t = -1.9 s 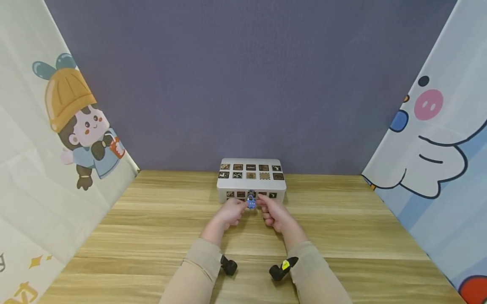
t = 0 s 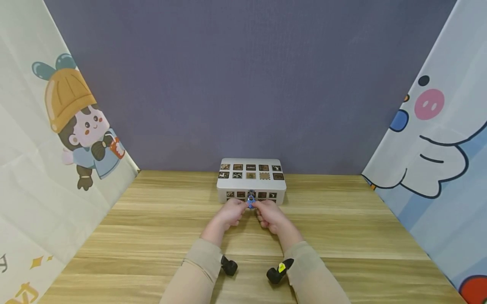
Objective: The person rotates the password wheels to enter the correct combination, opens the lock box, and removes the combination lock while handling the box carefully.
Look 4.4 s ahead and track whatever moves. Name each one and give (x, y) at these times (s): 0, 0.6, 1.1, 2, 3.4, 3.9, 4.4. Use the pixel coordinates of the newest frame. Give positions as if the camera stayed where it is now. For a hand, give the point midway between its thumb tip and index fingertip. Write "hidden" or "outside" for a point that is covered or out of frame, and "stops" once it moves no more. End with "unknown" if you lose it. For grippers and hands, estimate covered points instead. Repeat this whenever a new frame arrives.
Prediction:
right hand: (253, 208) (253, 208) (256, 206) (261, 201) (253, 208) stops

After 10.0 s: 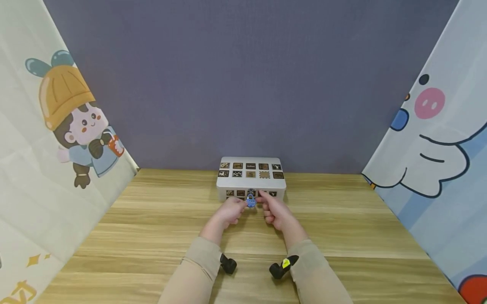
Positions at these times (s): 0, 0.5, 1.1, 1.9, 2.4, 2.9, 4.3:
right hand: (259, 197) (255, 204) (253, 207) (253, 207) (254, 205) (258, 199) (256, 206)

